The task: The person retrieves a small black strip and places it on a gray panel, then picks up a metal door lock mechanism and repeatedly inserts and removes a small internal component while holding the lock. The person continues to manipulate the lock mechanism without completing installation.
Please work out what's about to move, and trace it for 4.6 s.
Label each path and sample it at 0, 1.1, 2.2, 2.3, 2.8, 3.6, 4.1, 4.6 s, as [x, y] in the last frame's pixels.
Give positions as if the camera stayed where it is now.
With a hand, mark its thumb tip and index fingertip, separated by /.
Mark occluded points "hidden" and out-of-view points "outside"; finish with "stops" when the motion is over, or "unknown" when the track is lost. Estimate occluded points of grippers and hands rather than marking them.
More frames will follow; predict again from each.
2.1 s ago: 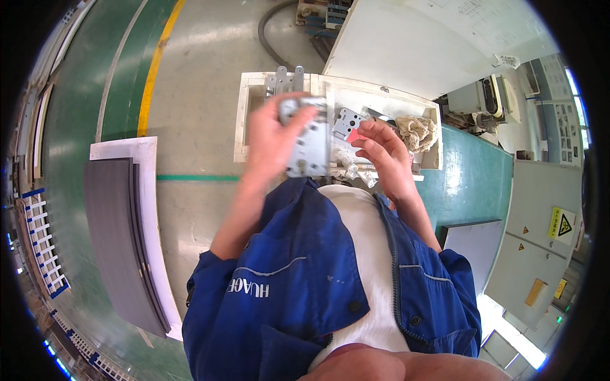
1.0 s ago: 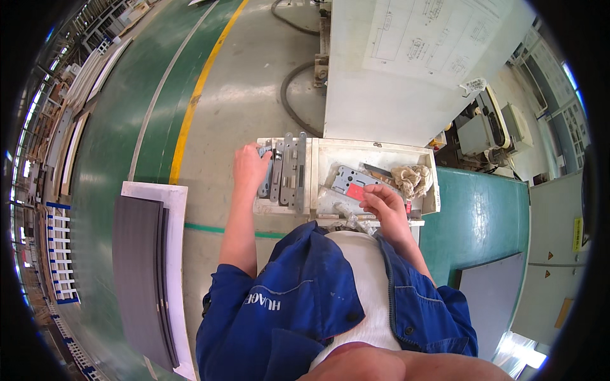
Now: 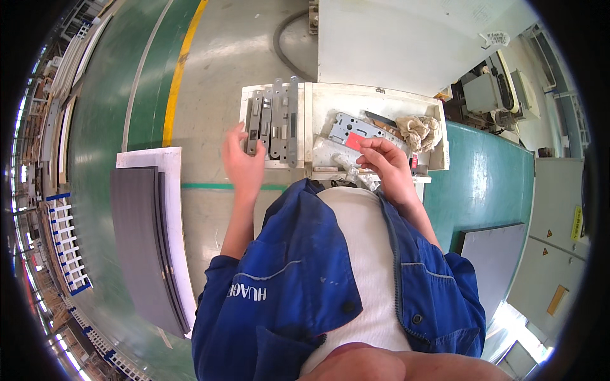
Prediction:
gray metal mortise lock with black patch: [266, 120] [315, 124] [358, 144] [359, 146] [375, 150] [355, 137] [358, 145] [354, 143]
left hand: [258, 141]/[243, 127] [284, 125]/[282, 142] [345, 129]/[352, 103] [351, 130]/[356, 101] [388, 158]/[375, 105] [353, 117]/[353, 111] [358, 125]/[356, 116] [358, 125]/[354, 108]
right hand: [368, 151]/[361, 146] [350, 133]/[341, 112] [380, 127]/[363, 114] [380, 128]/[363, 114] [376, 132]/[353, 134] [399, 127]/[376, 113] [388, 136]/[378, 126] [387, 130]/[386, 125]

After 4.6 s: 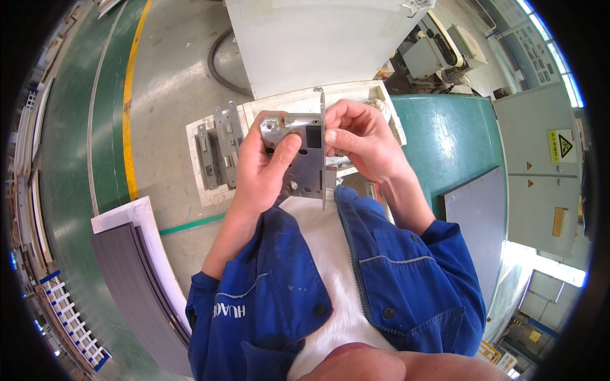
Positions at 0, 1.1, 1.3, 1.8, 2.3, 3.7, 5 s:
gray metal mortise lock with black patch: [299, 154] [299, 160] [300, 162] [297, 158] [298, 169] [286, 174] [290, 162]
left hand: [298, 137]/[290, 120] [305, 149]/[290, 127] [305, 150]/[291, 126] [309, 156]/[289, 129] [290, 153]/[290, 131] [267, 135]/[285, 130] [282, 145]/[284, 143]
right hand: [327, 132]/[325, 127] [333, 141]/[327, 133] [333, 145]/[330, 136] [332, 146]/[329, 134] [319, 154]/[310, 137] [290, 169]/[291, 154] [289, 160]/[287, 154]

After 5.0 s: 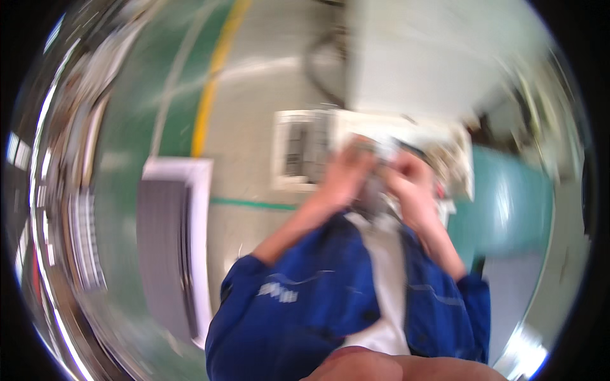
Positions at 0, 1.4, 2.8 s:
gray metal mortise lock with black patch: [370, 176] [375, 185] [372, 190]
left hand: [367, 159]/[367, 158] [382, 173]/[384, 157] [363, 149]/[384, 151]
right hand: [373, 174]/[370, 168] [391, 175]/[397, 170] [398, 187]/[398, 157]

